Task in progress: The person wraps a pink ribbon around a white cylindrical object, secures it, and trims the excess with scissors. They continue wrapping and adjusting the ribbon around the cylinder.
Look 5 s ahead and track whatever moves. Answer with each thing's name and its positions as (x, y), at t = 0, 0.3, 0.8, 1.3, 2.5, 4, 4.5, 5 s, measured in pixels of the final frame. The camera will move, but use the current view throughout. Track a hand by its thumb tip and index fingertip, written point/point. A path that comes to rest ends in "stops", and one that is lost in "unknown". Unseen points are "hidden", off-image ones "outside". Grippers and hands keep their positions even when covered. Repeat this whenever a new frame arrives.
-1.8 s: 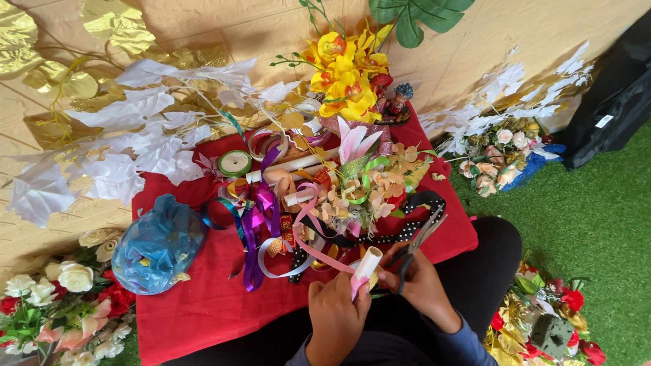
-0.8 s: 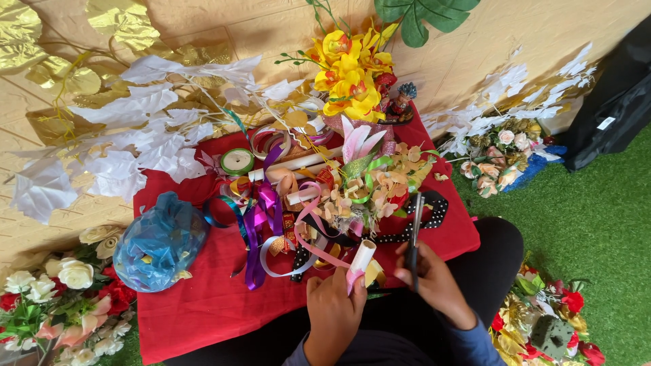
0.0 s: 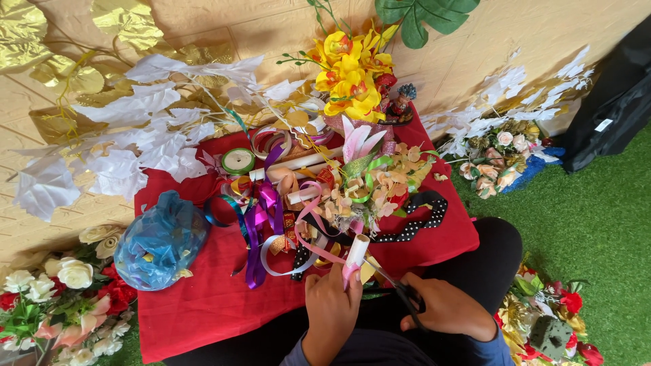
right hand: (398, 329)/(404, 296) (394, 324)/(404, 297) (393, 322)/(404, 298) (399, 322)/(400, 301) (402, 319)/(404, 301) (415, 321)/(409, 302) (403, 325)/(405, 302) (406, 321)/(407, 303)

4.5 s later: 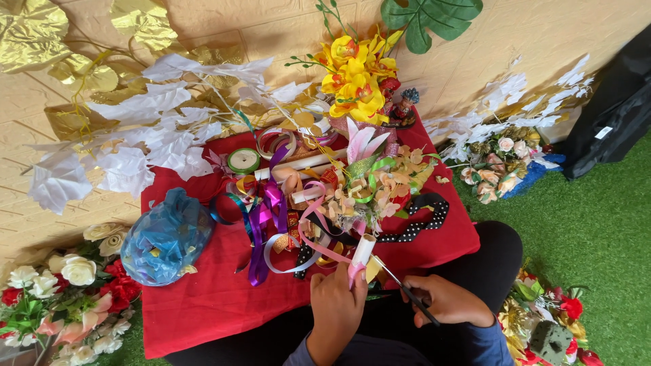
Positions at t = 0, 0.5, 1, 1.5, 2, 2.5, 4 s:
black-handled scissors: (404, 289) (408, 294) (407, 295) (408, 293) (408, 293) (410, 292) (433, 244)
left hand: (362, 272)/(353, 277) (361, 269)/(351, 271) (356, 265)/(348, 259) (358, 267)/(351, 270) stops
right hand: (405, 326)/(407, 304) (408, 323)/(409, 305) (408, 322)/(407, 305) (408, 320)/(406, 305) (407, 315)/(406, 306) (410, 303)/(407, 305) (460, 259)/(439, 222)

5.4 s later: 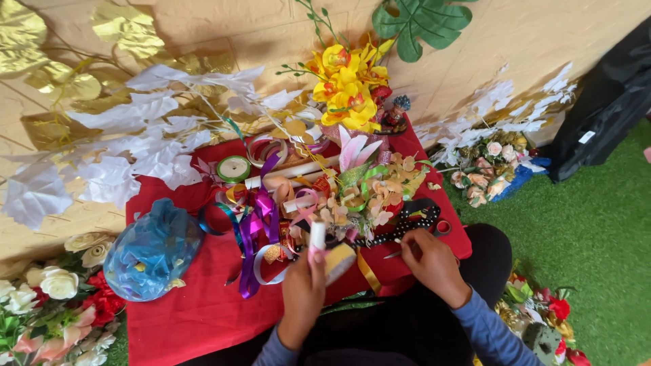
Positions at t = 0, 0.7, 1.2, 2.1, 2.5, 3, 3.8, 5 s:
white cylindrical tube: (316, 250) (249, 213) (332, 178) (325, 179) (339, 198) (361, 211) (387, 217) (386, 196)
pink ribbon: (315, 256) (271, 223) (327, 189) (325, 190) (339, 206) (361, 217) (384, 224) (385, 206)
roll of beige masking tape: (339, 262) (330, 248) (346, 265) stops
small piece of beige tape: hidden hidden hidden hidden (380, 224) (408, 229) (449, 235) (447, 186)
left hand: (316, 255)/(325, 257) (251, 221)/(266, 235) (339, 188)/(339, 200) (326, 186)/(338, 196) (331, 187)/(351, 216) (350, 191)/(377, 229) (383, 199)/(399, 227) (391, 204)/(372, 219)
right hand: (404, 246)/(403, 244) (339, 247)/(336, 244) (381, 218)/(376, 218) (367, 187)/(359, 189) (380, 208)/(374, 210) (410, 222)/(407, 217) (446, 233)/(444, 223) (437, 182)/(441, 181)

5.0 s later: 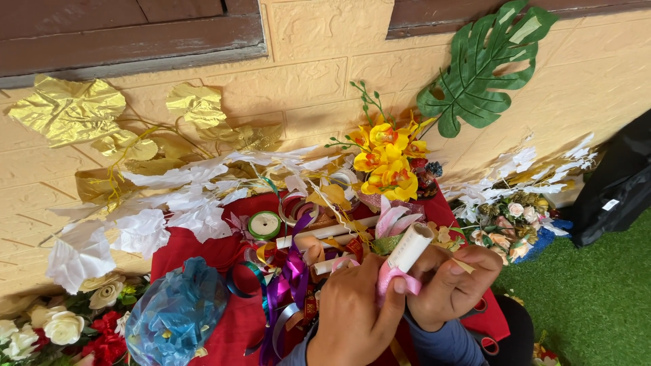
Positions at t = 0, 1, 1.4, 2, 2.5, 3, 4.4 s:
white cylindrical tube: (398, 268) (397, 256) (394, 255) (397, 257) (394, 277) (391, 279) (381, 280)
pink ribbon: (397, 280) (398, 259) (389, 262) (397, 266) (392, 282) (389, 283) (380, 283)
small piece of beige tape: (463, 266) (421, 257) (412, 261) (411, 259) (426, 252) (427, 250) (401, 255)
left hand: (403, 278)/(381, 289) (387, 263)/(392, 284) (399, 269)/(386, 279) (394, 264)/(392, 286) (397, 254)/(402, 297) (401, 247)/(406, 281) (381, 265)/(410, 263)
right hand: (453, 262)/(456, 259) (426, 256)/(425, 246) (419, 259)/(418, 250) (417, 256)/(417, 247) (433, 252)/(433, 243) (437, 250)/(435, 241) (416, 253)/(409, 245)

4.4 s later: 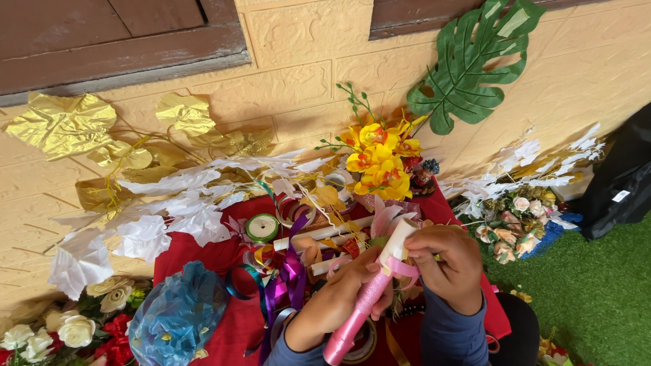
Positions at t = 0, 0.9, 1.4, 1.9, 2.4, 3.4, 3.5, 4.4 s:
white cylindrical tube: (380, 279) (383, 266) (384, 260) (386, 259) (387, 257) (376, 241) stops
pink ribbon: (379, 282) (380, 274) (384, 272) (388, 269) (388, 268) (371, 255) stops
small piece of beige tape: (400, 253) (389, 268) (392, 258) (395, 254) (400, 250) (383, 253) (381, 253) (380, 247)
left hand: (380, 264)/(410, 260) (400, 280)/(396, 269) (394, 272)/(398, 257) (391, 267)/(403, 244) (392, 266)/(400, 263) (384, 252)/(371, 239) stops
right hand: (414, 250)/(408, 243) (405, 262)/(392, 256) (405, 258)/(398, 249) (410, 253)/(407, 242) (415, 248)/(412, 238) (395, 252)/(391, 251) (396, 252)/(390, 250) (390, 250)/(389, 248)

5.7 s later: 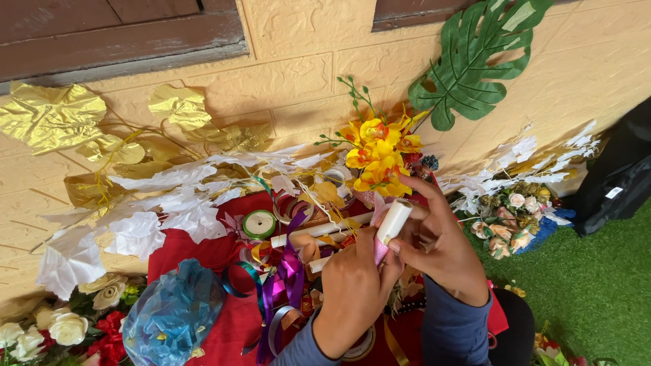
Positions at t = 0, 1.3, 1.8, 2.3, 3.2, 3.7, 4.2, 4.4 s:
white cylindrical tube: (384, 238) (400, 253) (400, 260) (402, 258) (379, 234) (372, 230) (368, 236) (375, 238)
pink ribbon: (379, 250) (388, 280) (390, 281) (392, 276) (368, 247) (379, 241) (379, 245) (383, 251)
small piece of beige tape: (388, 242) (400, 260) (402, 261) (402, 257) (379, 233) (373, 229) (369, 234) (375, 238)
left hand: (394, 249)/(375, 234) (396, 253)/(392, 267) (398, 249)/(422, 250) (381, 250)/(410, 236) (380, 247)/(369, 229) (373, 246)/(362, 227) (368, 251)/(358, 233) (371, 256)/(365, 237)
right hand: (389, 242)/(400, 179) (406, 260)/(423, 187) (405, 260)/(419, 185) (411, 264)/(423, 182) (394, 258)/(393, 200) (397, 247)/(395, 246) (407, 255)/(402, 255) (413, 255)/(406, 250)

